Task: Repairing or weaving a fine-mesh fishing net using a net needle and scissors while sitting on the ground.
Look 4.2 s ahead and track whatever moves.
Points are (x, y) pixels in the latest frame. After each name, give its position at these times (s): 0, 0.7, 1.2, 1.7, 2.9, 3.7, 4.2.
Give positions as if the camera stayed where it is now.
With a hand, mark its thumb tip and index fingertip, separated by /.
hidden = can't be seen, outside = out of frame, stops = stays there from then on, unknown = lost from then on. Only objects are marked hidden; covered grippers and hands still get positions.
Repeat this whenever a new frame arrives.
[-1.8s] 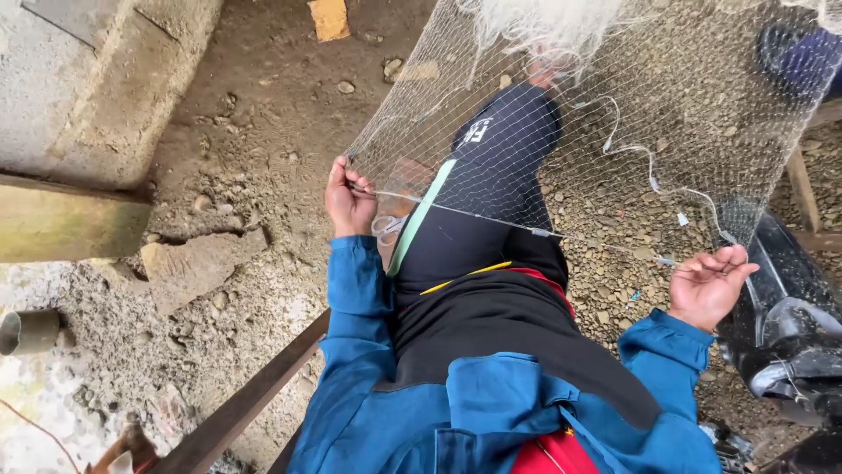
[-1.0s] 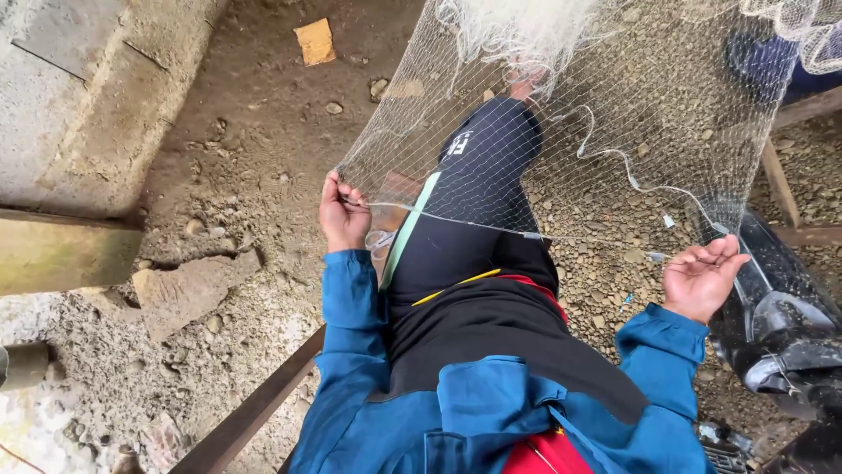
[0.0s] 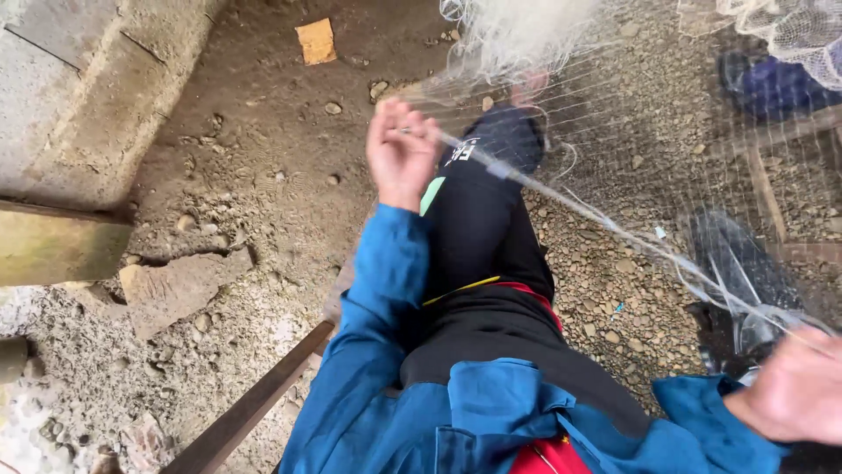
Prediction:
white fine-mesh fishing net: (579, 112) (558, 109) (557, 119) (564, 116) (574, 115) (557, 115) (552, 125)
left hand: (387, 111)/(393, 100) (340, 175)/(353, 175) (342, 177)/(354, 176) (369, 172)/(373, 168) (343, 130)/(353, 123) (334, 173)/(351, 175) (348, 172)/(360, 164)
right hand: outside/(838, 371) (717, 256)/(707, 234) (712, 255)/(701, 232) (738, 263)/(729, 240) (831, 310)/(828, 307) (708, 265)/(698, 258) (725, 269)/(717, 262)

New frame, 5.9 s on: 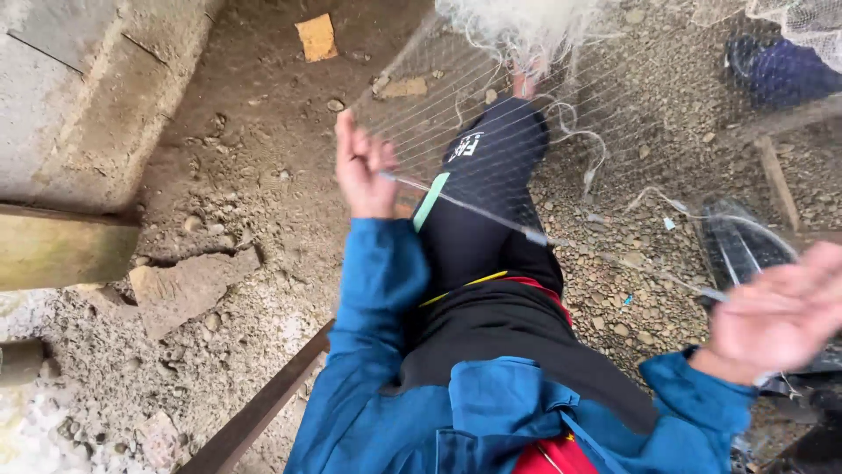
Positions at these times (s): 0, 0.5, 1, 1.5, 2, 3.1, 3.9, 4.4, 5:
white fine-mesh fishing net: (572, 112) (541, 104) (556, 101) (567, 106) (580, 104) (569, 100) (584, 118) (554, 105) (558, 119)
left hand: (345, 126)/(352, 115) (291, 174)/(298, 165) (313, 172)/(323, 164) (344, 175)/(353, 169) (367, 172)/(380, 169) (458, 183)/(469, 180) (382, 117)/(389, 104) (322, 180)/(315, 179) (341, 183)/(337, 178)
right hand: (836, 309)/(840, 272) (744, 260)/(742, 226) (738, 269)/(734, 238) (776, 285)/(782, 259) (801, 295)/(808, 268) (727, 240)/(674, 232) unknown

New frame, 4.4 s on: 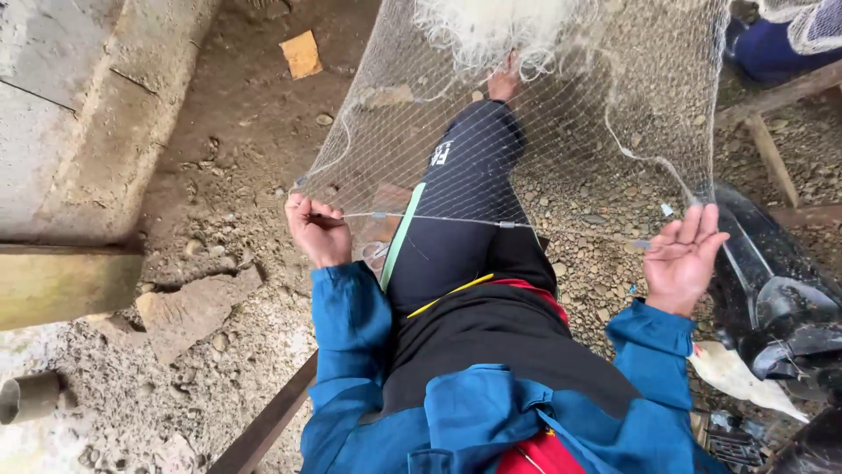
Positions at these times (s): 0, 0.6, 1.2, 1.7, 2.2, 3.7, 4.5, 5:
white fine-mesh fishing net: (526, 105) (533, 119) (528, 123) (547, 91) (538, 98) (531, 109) (536, 115) (548, 102)
left hand: (303, 202)/(296, 201) (324, 202)/(319, 198) (376, 216)/(367, 207) (541, 195)/(577, 175) (252, 153)/(250, 135) (293, 197)/(294, 188) (366, 202)/(365, 196) (478, 189)/(488, 162)
right hand: (727, 241)/(715, 211) (730, 244)/(727, 214) (710, 226)/(667, 207) (830, 336)/(820, 307) outside (816, 275)/(827, 239) (729, 237)/(686, 224) (762, 298)/(744, 267)

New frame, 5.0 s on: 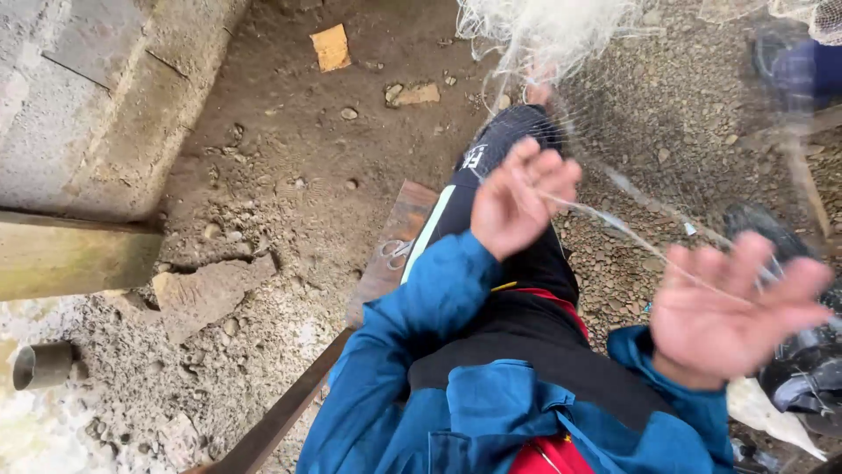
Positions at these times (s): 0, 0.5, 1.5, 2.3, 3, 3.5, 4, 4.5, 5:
white fine-mesh fishing net: (599, 92) (578, 98) (560, 122) (609, 86) (629, 116) (571, 101) (553, 102) (561, 113) (567, 123)
left hand: (517, 179)/(530, 151) (336, 137)/(336, 127) (309, 185)/(316, 182) (591, 285)/(621, 272) (628, 186)/(662, 190) (267, 127)/(271, 107) (280, 168)/(290, 165) (287, 165)/(296, 165) (300, 168)/(307, 168)
right hand: (815, 308)/(800, 273) outside (786, 254)/(763, 230) (722, 272)/(672, 224) (712, 408)/(708, 412) (802, 314)/(796, 306) (791, 258)/(778, 231) (770, 261)/(754, 231) (790, 266)/(781, 233)

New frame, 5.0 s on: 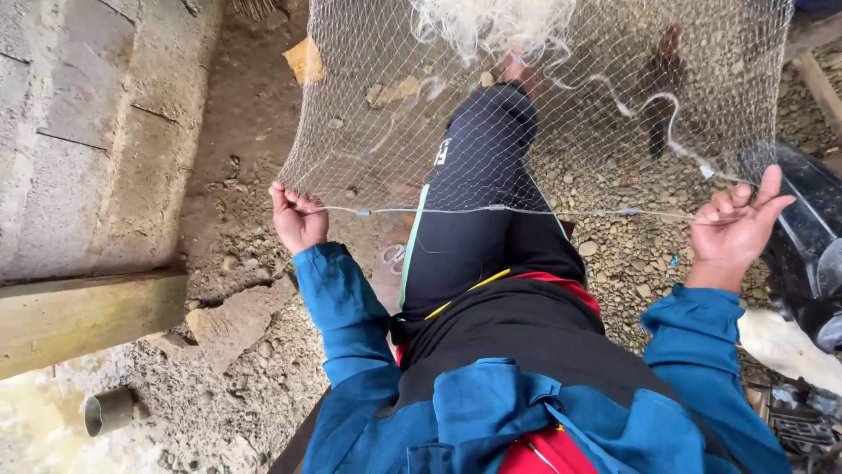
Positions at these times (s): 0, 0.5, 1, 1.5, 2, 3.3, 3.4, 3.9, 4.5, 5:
white fine-mesh fishing net: (526, 95) (537, 105) (509, 96) (549, 110) hidden (542, 79) (550, 84) (534, 60) (541, 40) outside
yellow net needle: (468, 291) (468, 291) (473, 292) (478, 292) (384, 214) (405, 241) stops
left hand: (269, 190)/(275, 189) (312, 184)/(318, 185) (523, 238)/(538, 232) (462, 291)/(463, 290) (383, 223)/(381, 224) (320, 191)/(327, 192) (323, 191)/(329, 194) (321, 196)/(328, 198) (341, 191)/(346, 193) (548, 195)/(562, 199)
right hand: (795, 205)/(781, 170) (789, 196)/(755, 159) (637, 228)/(580, 171) (745, 233)/(712, 190) unknown

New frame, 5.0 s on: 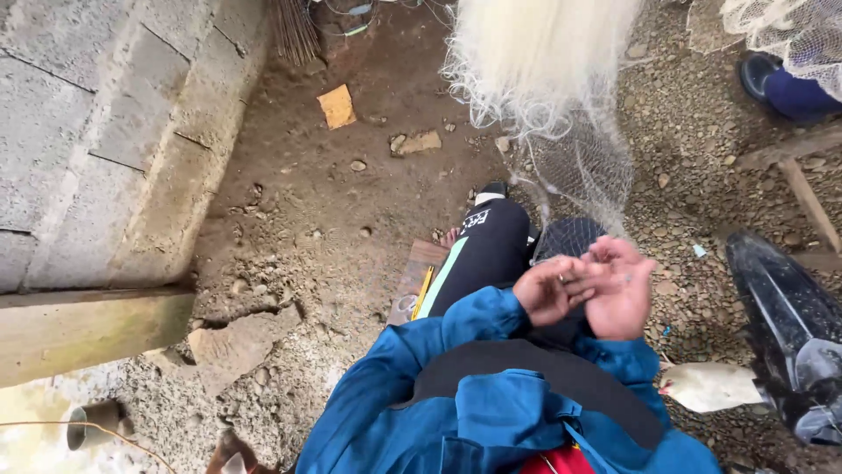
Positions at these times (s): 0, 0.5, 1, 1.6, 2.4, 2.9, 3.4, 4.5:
white fine-mesh fishing net: (553, 99) (588, 135) (547, 147) (563, 175) (548, 120) (579, 124) (555, 155) (548, 154)
left hand: (566, 259)/(578, 265) (433, 167)/(437, 168) (367, 216)/(374, 218) (385, 218)/(390, 219) (570, 255)/(582, 248) (527, 167)/(536, 165) (361, 197)/(361, 175) (334, 220)/(338, 218)
right hand: (659, 264)/(617, 245) outside (713, 287)/(698, 285) (741, 296)/(724, 291) (619, 264)/(575, 252) (800, 459)/(791, 442) unknown

